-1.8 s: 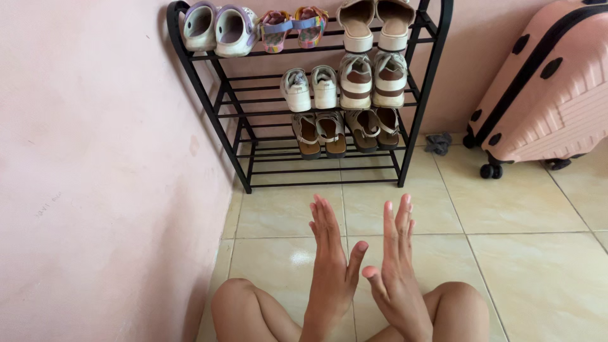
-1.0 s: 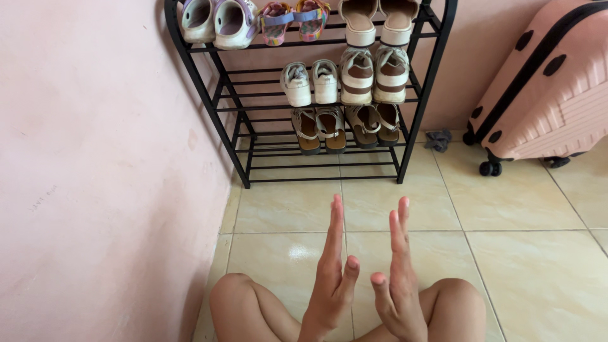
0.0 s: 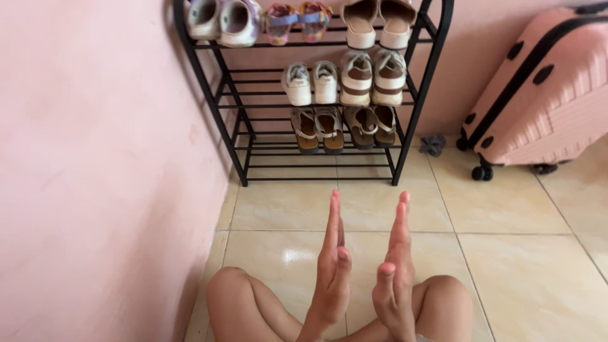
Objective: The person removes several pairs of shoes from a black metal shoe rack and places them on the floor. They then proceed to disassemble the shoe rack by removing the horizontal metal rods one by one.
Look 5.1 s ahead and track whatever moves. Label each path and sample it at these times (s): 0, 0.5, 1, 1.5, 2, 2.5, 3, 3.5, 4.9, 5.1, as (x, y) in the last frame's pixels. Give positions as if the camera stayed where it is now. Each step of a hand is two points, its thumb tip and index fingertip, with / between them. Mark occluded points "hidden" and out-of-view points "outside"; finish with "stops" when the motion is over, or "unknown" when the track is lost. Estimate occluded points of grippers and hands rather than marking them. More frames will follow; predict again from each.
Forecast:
pair of white and purple clogs: (222, 21) (222, 21) (222, 21) (222, 21) (222, 21) (222, 21) (222, 21) (217, 10) outside outside
left hand: (340, 249)/(333, 198) (312, 294)/(318, 242) (272, 260)/(288, 220) (295, 194)/(299, 168) (317, 162)/(319, 142) (266, 88)/(260, 71) (211, 32)/(198, 11) (205, 40)/(200, 18) (228, 32)/(193, 9) (249, 43)/(204, 22)
right hand: (389, 263)/(404, 204) (461, 298)/(431, 230) (383, 247)/(364, 205) (387, 177)/(364, 156) (385, 150)/(371, 134) (287, 92)/(290, 68) (229, 47)/(228, 16) (227, 41)/(225, 26) outside/(251, 8) outside/(253, 9)

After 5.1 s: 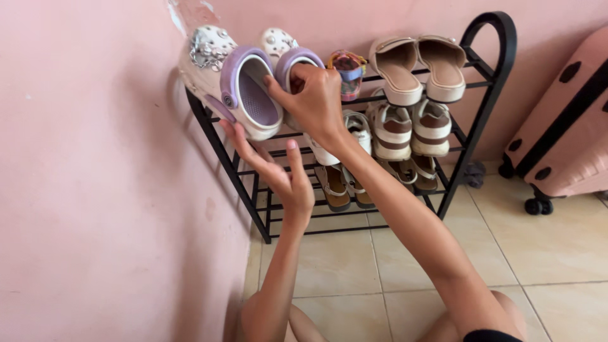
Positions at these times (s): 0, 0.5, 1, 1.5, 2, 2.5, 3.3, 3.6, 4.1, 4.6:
pair of white and purple clogs: (258, 80) (377, 88) (591, 164) outside outside outside outside stops
pair of colorful kids' sandals: (346, 75) (346, 75) (346, 75) (346, 75) (346, 75) (346, 75) (346, 75) (346, 75) (346, 75) (331, 67)
left hand: (292, 140)/(236, 125) (388, 184)/(325, 153) (556, 230)/(518, 196) outside outside outside outside (526, 298)/(524, 273) (335, 142)/(315, 122) (301, 65)/(299, 77)
right hand: (269, 78)/(289, 93) (384, 106)/(406, 108) (588, 195)/outside outside outside outside outside (570, 264)/(575, 256) (390, 96)/(392, 88) (360, 49)/(379, 61)

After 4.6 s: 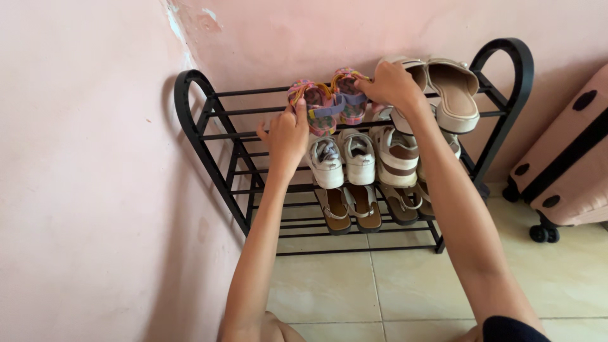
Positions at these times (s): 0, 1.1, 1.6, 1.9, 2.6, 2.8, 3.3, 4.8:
pair of colorful kids' sandals: (331, 101) (341, 84) (482, 162) outside outside outside outside outside
left hand: (301, 102)/(299, 110) (310, 101)/(300, 82) (439, 188)/(423, 156) (576, 277)/(561, 241) outside outside outside outside
right hand: (359, 85)/(378, 97) (380, 80)/(381, 72) (536, 190)/(545, 170) outside outside outside outside outside

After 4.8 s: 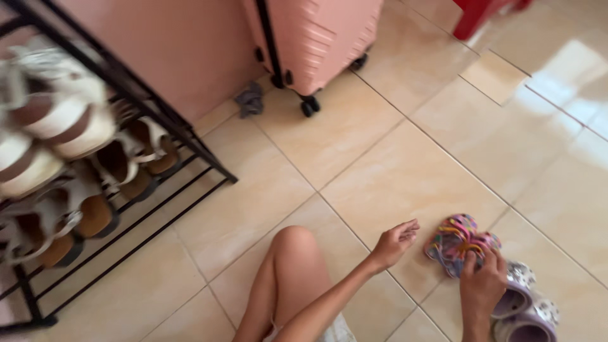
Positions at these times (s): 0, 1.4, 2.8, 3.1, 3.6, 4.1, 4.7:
pair of beige heeled mules: hidden outside (55, 18) (298, 64) (418, 128) (426, 176) (429, 178)
left hand: (414, 237)/(415, 221) outside (68, 158)/(52, 101) (270, 160)/(260, 116) (379, 176)/(375, 154) (392, 201)/(391, 187) (395, 203)/(393, 186)
right hand: (472, 251)/(483, 246) outside (158, 113)/(163, 69) (337, 147)/(340, 114) (423, 183)/(427, 165) (423, 213)/(424, 204) (422, 211)/(425, 207)

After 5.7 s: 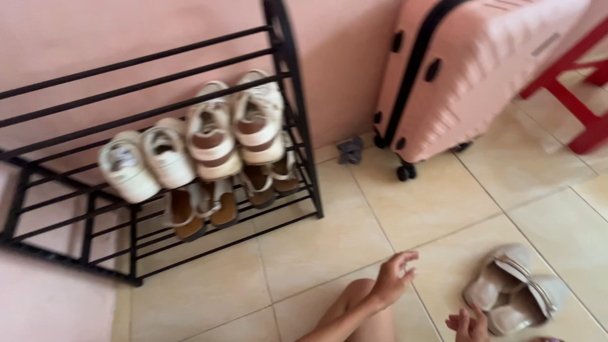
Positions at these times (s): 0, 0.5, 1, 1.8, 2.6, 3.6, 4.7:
pair of white and brown sneakers: (236, 128) (236, 128) (236, 128) (240, 110) (243, 113) (409, 235) (479, 224)
left hand: (415, 270)/(416, 254) (221, 225)/(216, 214) (184, 153)/(163, 136) (247, 154)/(185, 121) (248, 163)/(189, 134) (406, 297)/(395, 264) (448, 252)/(445, 225)
right hand: (462, 300)/(477, 291) (279, 214)/(280, 204) (231, 130)/(237, 107) (226, 145)/(228, 113) (230, 151)/(237, 126) (408, 282)/(423, 267) (458, 233)/(467, 230)

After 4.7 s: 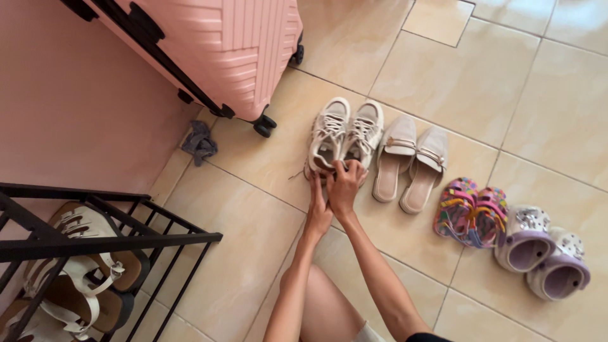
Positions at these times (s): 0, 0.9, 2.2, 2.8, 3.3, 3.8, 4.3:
pair of white and brown sneakers: (346, 139) (337, 129) stops
pair of small white sneakers: hidden hidden outside outside outside (354, 271) (484, 299)
left hand: (333, 195)/(315, 171) (329, 206)/(314, 178) outside outside outside outside/(300, 325) (454, 340)/(445, 299)
right hand: (329, 172)/(333, 164) (322, 177)/(334, 155) outside outside outside outside outside/(474, 332)

